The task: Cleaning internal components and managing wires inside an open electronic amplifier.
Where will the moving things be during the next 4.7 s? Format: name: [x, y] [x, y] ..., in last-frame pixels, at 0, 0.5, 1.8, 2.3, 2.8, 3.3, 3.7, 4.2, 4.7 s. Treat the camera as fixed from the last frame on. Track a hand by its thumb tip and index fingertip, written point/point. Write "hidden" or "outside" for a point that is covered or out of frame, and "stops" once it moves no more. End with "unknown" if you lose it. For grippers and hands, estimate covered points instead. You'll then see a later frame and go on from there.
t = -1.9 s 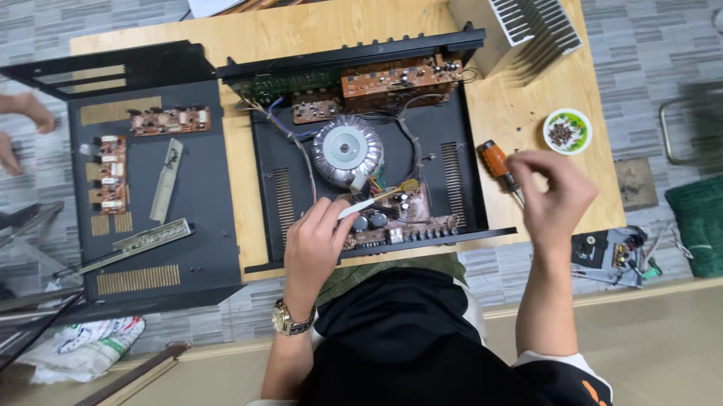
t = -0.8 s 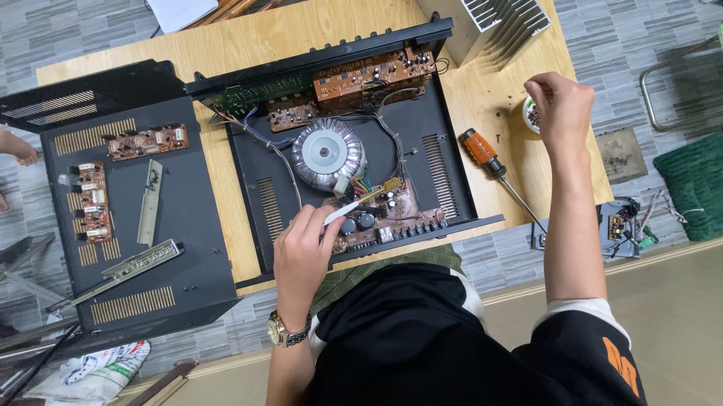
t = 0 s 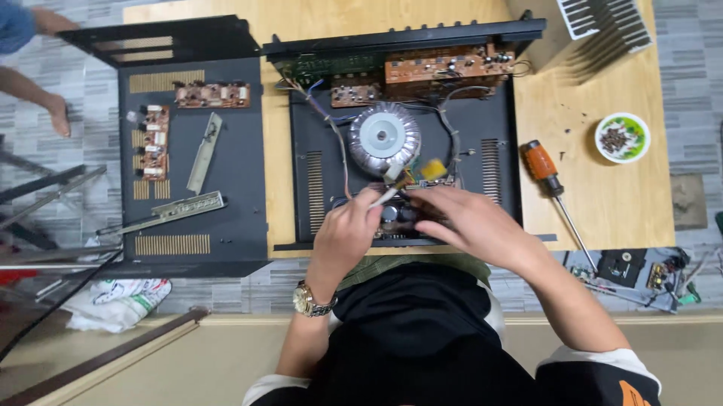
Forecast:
small brush with white handle and yellow bristles: [402, 187] [391, 204] [389, 153] [397, 149] [405, 144] [414, 153] [428, 124] [422, 120] [430, 131]
right hand: [418, 223]/[413, 197] [371, 209]/[364, 197] [408, 156]/[410, 152] [413, 147]/[421, 146] [423, 142]/[432, 143] [435, 152]/[440, 150] [448, 129]/[455, 125] [441, 126]/[449, 121] [451, 134]/[463, 130]

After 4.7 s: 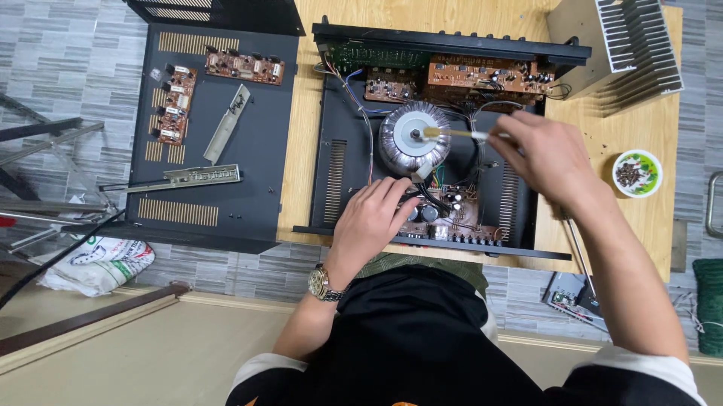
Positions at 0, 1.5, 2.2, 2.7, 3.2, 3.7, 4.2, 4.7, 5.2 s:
small brush with white handle and yellow bristles: [469, 134] [457, 143] [489, 119] [458, 114] [496, 125] [483, 145] [474, 174] [481, 160] [497, 117]
right hand: [490, 140]/[501, 138] [481, 150]/[485, 144] [507, 130]/[514, 125] [482, 124]/[479, 122] [517, 143]/[515, 138] [502, 166]/[503, 164] [501, 187]/[493, 176] [514, 188]/[505, 172] [524, 132]/[523, 130]

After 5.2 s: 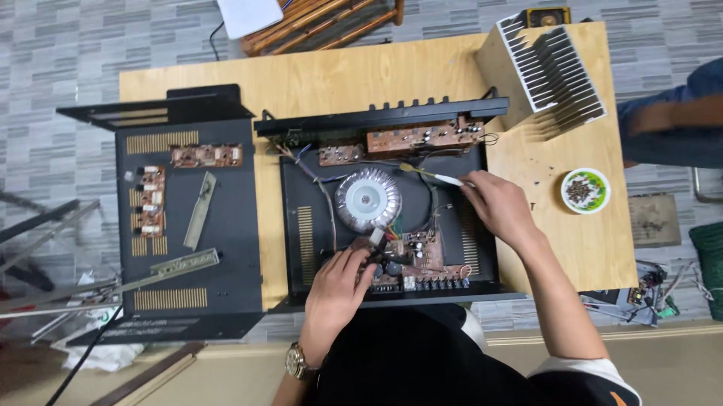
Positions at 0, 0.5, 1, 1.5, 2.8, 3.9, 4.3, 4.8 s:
small brush with white handle and yellow bristles: [436, 176] [441, 220] [383, 292] [339, 234] [404, 265] [462, 270] [504, 274] hidden
left hand: [374, 267]/[368, 255] [377, 268]/[371, 253] [380, 291]/[382, 281] [344, 230]/[342, 226] [340, 255]/[335, 252] [285, 243]/[283, 241] [283, 241]/[283, 239] [290, 237]/[289, 236]
right hand: [462, 188]/[462, 184] [476, 235]/[470, 232] [393, 314]/[397, 299] [418, 286]/[417, 281] [437, 257]/[439, 255] [468, 268]/[481, 271] [505, 268]/[512, 286] unknown

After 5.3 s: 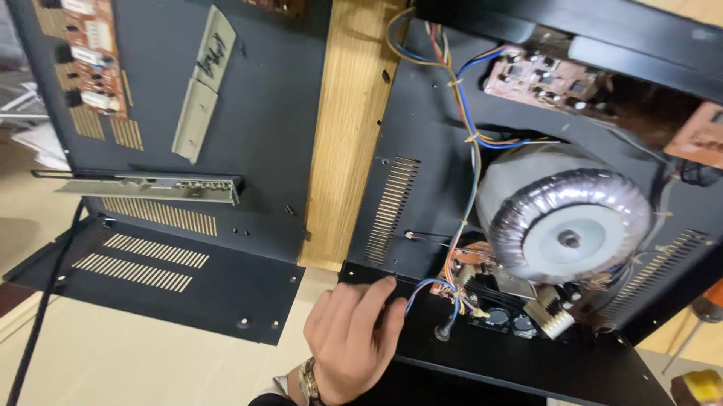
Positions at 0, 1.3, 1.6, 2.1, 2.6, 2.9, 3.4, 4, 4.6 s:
small brush with white handle and yellow bristles: hidden hidden [672, 319] [693, 356] outside outside outside [722, 330] outside
left hand: [403, 303]/[391, 281] [421, 296]/[402, 271] [443, 304]/[429, 282] [504, 357]/[502, 333] outside/[488, 377] [494, 403]/[482, 364] outside/[489, 378] outside/[492, 387] [494, 396]/[493, 380]

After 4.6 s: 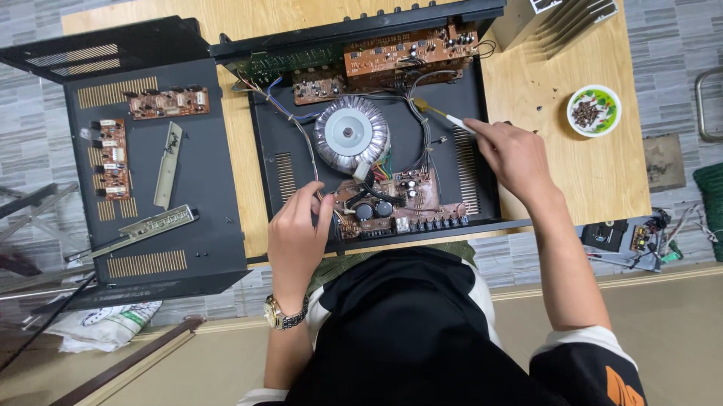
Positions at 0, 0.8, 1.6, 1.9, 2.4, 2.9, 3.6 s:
small brush with white handle and yellow bristles: [447, 117] [424, 132] [481, 118] [462, 128] [440, 143] [509, 123] [505, 133]
right hand: [482, 137]/[469, 122] [459, 137]/[450, 137] [519, 128]/[506, 120] [500, 134]/[486, 127] [478, 143]/[465, 136] [547, 142]/[531, 133] [529, 157]/[521, 145]

